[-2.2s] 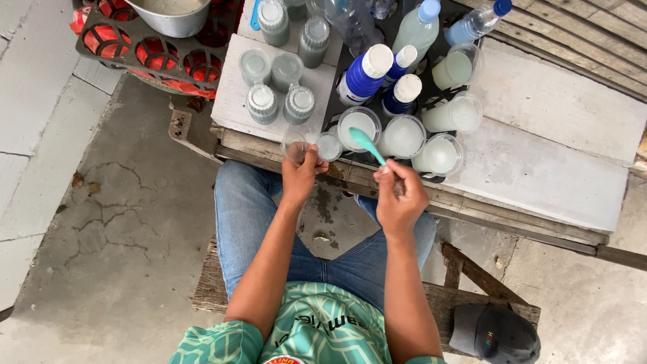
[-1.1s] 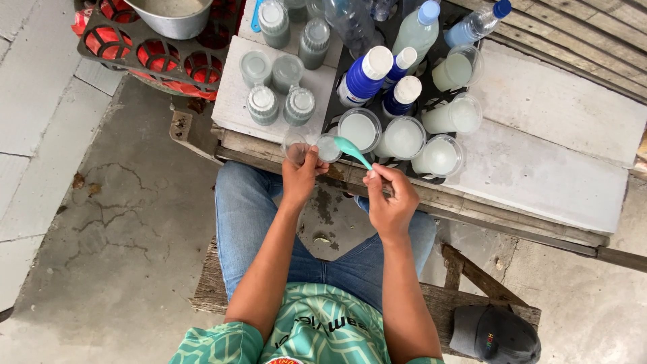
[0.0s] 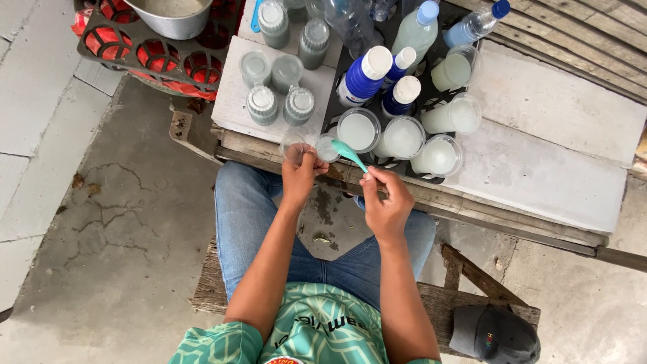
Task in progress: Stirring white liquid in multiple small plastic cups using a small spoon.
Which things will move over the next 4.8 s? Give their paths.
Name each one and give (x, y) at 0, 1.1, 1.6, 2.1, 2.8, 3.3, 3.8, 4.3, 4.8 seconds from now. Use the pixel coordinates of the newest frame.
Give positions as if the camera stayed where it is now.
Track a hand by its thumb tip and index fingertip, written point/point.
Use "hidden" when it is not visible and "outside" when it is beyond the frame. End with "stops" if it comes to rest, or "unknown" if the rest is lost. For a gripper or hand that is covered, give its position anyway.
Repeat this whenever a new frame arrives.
teal plastic spoon: (350, 155) (355, 152) (366, 144) (362, 148) (365, 144) (360, 149) (362, 147) (363, 146) (350, 152)
right hand: (369, 173)/(370, 167) (378, 170)/(378, 164) (387, 164)/(386, 159) (389, 164)/(388, 159) (385, 164)/(385, 158) (386, 165)/(385, 160) (381, 170)/(381, 163) (387, 161)/(386, 156) (371, 171)/(371, 166)

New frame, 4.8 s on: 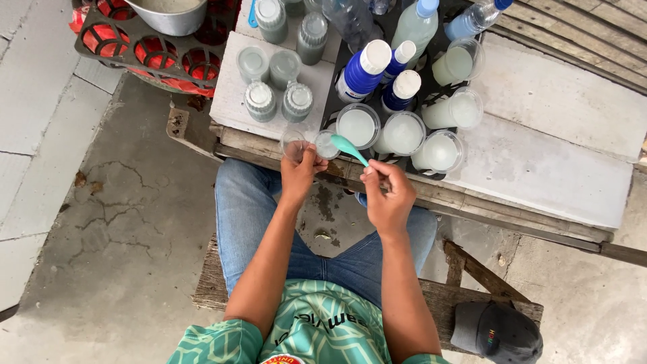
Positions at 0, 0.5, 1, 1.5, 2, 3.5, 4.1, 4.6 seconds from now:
teal plastic spoon: (350, 149) (363, 143) (363, 144) (355, 147) (361, 143) (353, 147) (362, 143) (351, 148)
right hand: (371, 168)/(371, 162) (385, 160)/(383, 154) (390, 159)/(389, 155) (378, 166)/(377, 161) (384, 157)/(383, 153) (375, 165)/(375, 159) (386, 157)/(385, 152) (373, 165)/(374, 160)

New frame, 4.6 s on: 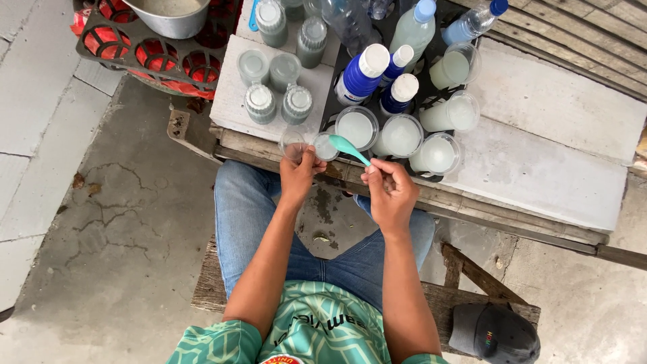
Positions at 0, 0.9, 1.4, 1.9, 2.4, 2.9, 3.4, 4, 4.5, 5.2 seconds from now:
teal plastic spoon: (350, 149) (357, 147) (366, 141) (362, 145) (355, 148) (361, 142) (350, 150) (360, 144) (354, 147) (366, 142)
right hand: (372, 166)/(372, 160) (384, 162)/(383, 157) (386, 160)/(386, 154) (390, 159)/(388, 154) (377, 166)/(377, 159) (387, 156)/(385, 151) (373, 167)/(372, 161) (384, 157)/(382, 152) (381, 162)/(380, 157) (387, 161)/(386, 155)

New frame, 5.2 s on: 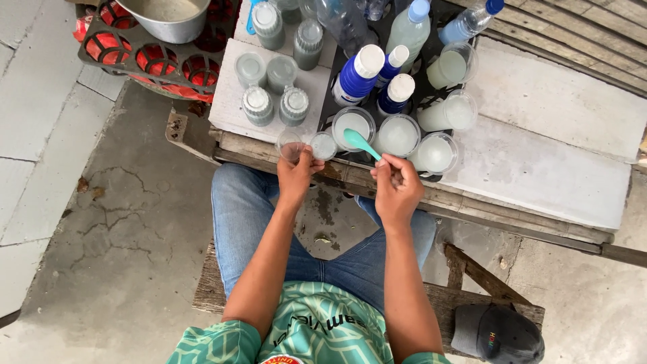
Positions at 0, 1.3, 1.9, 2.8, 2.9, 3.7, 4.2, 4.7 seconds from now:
teal plastic spoon: (362, 144) (363, 161) (373, 159) stops
left hand: (307, 148)/(310, 150) (306, 147)/(308, 144) (306, 149)/(306, 146) (305, 149)/(307, 144) (304, 150)/(306, 144) (278, 147)/(301, 130) (300, 146)/(302, 133) (304, 147)/(305, 137)
right hand: (384, 162)/(382, 156) (386, 183)/(386, 177) (382, 179)/(384, 175) (376, 187)/(384, 183) (369, 192)/(376, 186) (325, 165)/(338, 146) (331, 161)/(335, 146) (332, 152)/(333, 146)

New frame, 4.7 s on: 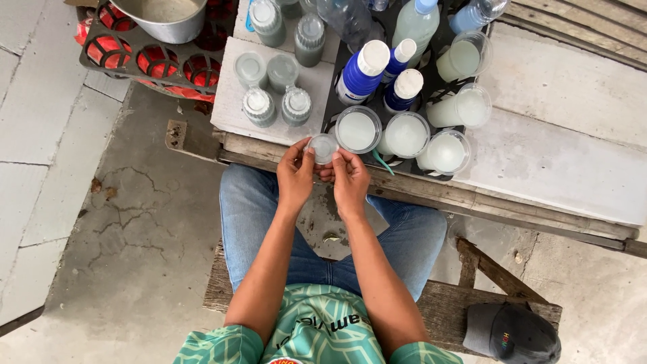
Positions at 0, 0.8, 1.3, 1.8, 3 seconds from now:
small clear plastic cup with hinged lid: (322, 149) (322, 150) (326, 150) (327, 150) (369, 213)
left hand: (308, 150)/(308, 139) (307, 138)/(314, 139) (306, 137)/(313, 137) (316, 134)/(318, 141) (365, 187)/(375, 211)
right hand: (337, 155)/(337, 148) (336, 152)/(336, 149) (337, 150)/(336, 152) (337, 149)/(335, 155) (378, 208)/(376, 206)

